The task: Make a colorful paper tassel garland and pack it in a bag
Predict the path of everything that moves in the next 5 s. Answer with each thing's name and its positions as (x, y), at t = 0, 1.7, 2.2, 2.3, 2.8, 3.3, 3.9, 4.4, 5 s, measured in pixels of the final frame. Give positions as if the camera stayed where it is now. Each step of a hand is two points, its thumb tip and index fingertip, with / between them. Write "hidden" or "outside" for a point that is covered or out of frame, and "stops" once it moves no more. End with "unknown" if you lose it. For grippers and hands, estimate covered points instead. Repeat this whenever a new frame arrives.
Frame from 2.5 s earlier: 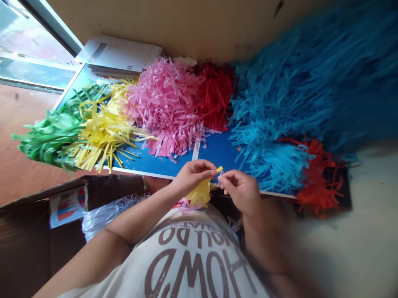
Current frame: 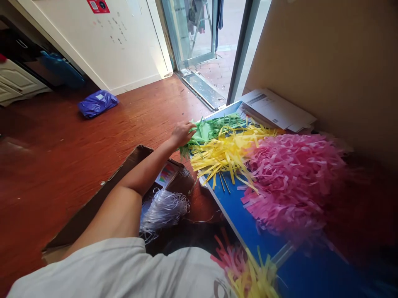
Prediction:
light green fringed paper: (198, 135) (227, 108) (374, 199) (363, 214) (343, 285) outside (315, 290) (313, 287) (316, 286)
left hand: (194, 131)/(194, 132) (234, 83)/(231, 86) outside/(390, 190) (385, 201)/(392, 202) (302, 260)/(331, 275) (304, 295)/(312, 292) (309, 267)/(296, 257) (305, 260)/(292, 250) (302, 274)/(299, 271)

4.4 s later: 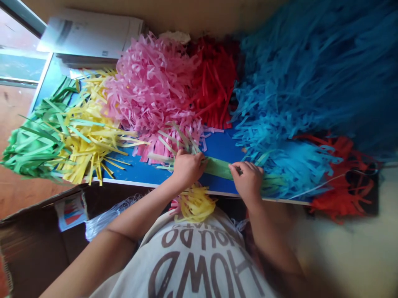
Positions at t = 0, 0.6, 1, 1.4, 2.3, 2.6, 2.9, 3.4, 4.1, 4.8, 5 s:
left hand: (206, 160)/(201, 160) (205, 171)/(206, 169) (205, 166)/(207, 168) (203, 165)/(204, 166) (203, 160)/(198, 164) (204, 159)/(197, 162) (205, 160)/(205, 163) (207, 161)/(207, 164) (210, 165)/(210, 167) (204, 159)/(198, 159) (206, 162)/(207, 163)
right hand: (231, 163)/(232, 169) (220, 178)/(218, 177) (220, 174)/(221, 168) (232, 168)/(231, 171) (228, 163)/(230, 169) (228, 161)/(233, 168) (226, 167)/(223, 167) (221, 165)/(222, 164) (227, 167)/(227, 170) (231, 165)/(234, 169) (228, 165)/(226, 168)

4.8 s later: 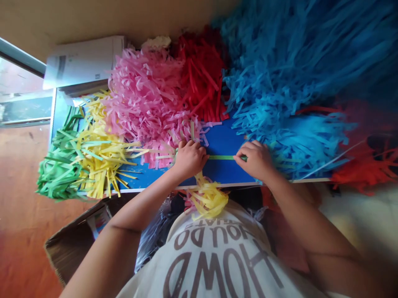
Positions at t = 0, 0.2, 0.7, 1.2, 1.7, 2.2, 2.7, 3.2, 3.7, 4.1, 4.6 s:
light green fringed paper: (221, 157) (221, 158) (221, 156) (220, 158) (220, 158) (219, 154) (238, 242) (205, 215) (203, 193) (193, 182) (196, 192)
left hand: (207, 155)/(202, 156) (210, 157)/(211, 158) (216, 155)/(213, 158) (206, 160)/(207, 160) (208, 156)/(204, 157) (216, 158)/(215, 160) (212, 206)/(226, 207) (213, 180)/(220, 175) (214, 166)/(217, 163) (188, 148)/(193, 155) (205, 161)/(209, 162)
right hand: (235, 155)/(239, 159) (232, 156)/(231, 159) (225, 155)/(226, 155) (234, 157)/(235, 160) (235, 155)/(237, 158) (221, 155)/(224, 160) (224, 205)/(222, 200) (218, 179)/(222, 173) (213, 163)/(216, 163) (235, 106)/(232, 104) (239, 112)/(238, 110)

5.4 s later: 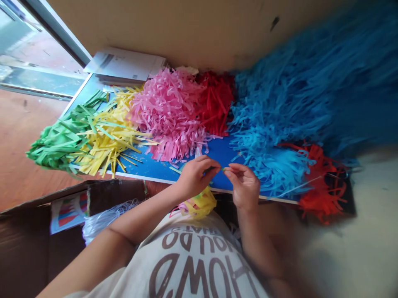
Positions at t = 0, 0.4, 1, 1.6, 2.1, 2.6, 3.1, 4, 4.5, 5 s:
light green fringed paper: (202, 186) (184, 170) (202, 176) (192, 168) (204, 165) (219, 186) (219, 193) (217, 195) (199, 180) (186, 183)
yellow and pink tassel garland: (199, 204) (199, 204) (199, 204) (199, 204) (199, 204) (199, 204) (199, 207) (198, 212) (199, 215) hidden
left hand: (218, 168)/(220, 169) (219, 169)/(220, 171) (218, 170)/(219, 172) (232, 176)/(233, 177) (244, 181)/(241, 180) (250, 195)/(253, 198) (249, 185)/(243, 184) (241, 182)/(233, 181) (231, 191)/(232, 189) (220, 202)/(225, 202)
right hand: (226, 171)/(228, 166) (223, 171)/(223, 168) (223, 173)/(224, 168) (237, 176)/(234, 175) (248, 181)/(242, 181) (357, 169)/(352, 174) (379, 177)/(363, 179) (245, 188)/(242, 193) (283, 185)/(270, 187) (353, 143)/(352, 140)

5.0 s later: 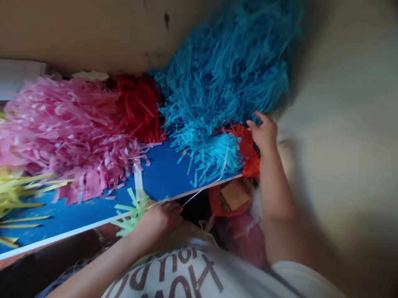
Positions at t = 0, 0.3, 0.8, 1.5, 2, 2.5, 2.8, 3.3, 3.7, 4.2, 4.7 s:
light green fringed paper: (136, 211) (134, 209) (133, 211) (134, 208) (153, 225) stops
orange fringed paper: (249, 151) (247, 153) (247, 154) (263, 148) (231, 104) (111, 192) (121, 185) (133, 169) (159, 176) (155, 176) (160, 173)
left hand: (175, 215)/(181, 211) (183, 214)/(186, 212) (184, 216)/(188, 213) (182, 215)/(186, 212) (188, 190)/(193, 187) (42, 183)/(64, 166) (111, 206)/(117, 189) (121, 177)/(132, 158) (152, 184)/(154, 172) (144, 184)/(147, 184) (149, 182)/(154, 179)
right hand: (254, 121)/(254, 118) (249, 153)/(252, 152) (250, 158)/(253, 160) (284, 134)/(285, 136) (251, 83)/(236, 84) (124, 183)/(127, 182) (130, 172)/(129, 174) (126, 191)/(114, 186) (184, 193)/(182, 194) (178, 178)/(169, 175) (174, 175)/(172, 177)

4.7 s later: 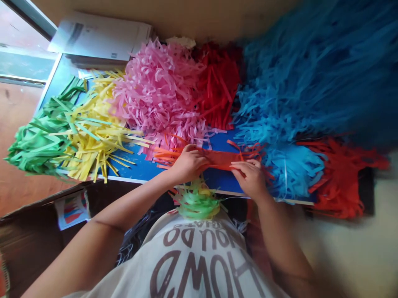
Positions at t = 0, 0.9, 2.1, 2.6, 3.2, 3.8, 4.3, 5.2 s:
orange fringed paper: (219, 160) (221, 159) (221, 156) (222, 155) (227, 153) (225, 154) (223, 156) (222, 156)
left hand: (207, 165)/(211, 163) (212, 151)/(209, 149) (210, 152)/(204, 156) (213, 148)/(203, 154) (220, 160)/(221, 158) (220, 152)/(220, 153) (212, 156)/(209, 156) (217, 157)/(214, 158)
right hand: (233, 168)/(229, 169) (235, 157)/(237, 158) (234, 157)/(237, 162) (235, 157)/(238, 163) (232, 161)/(230, 165) (231, 157)/(233, 158) (236, 160)/(238, 163) (229, 156)/(229, 160)

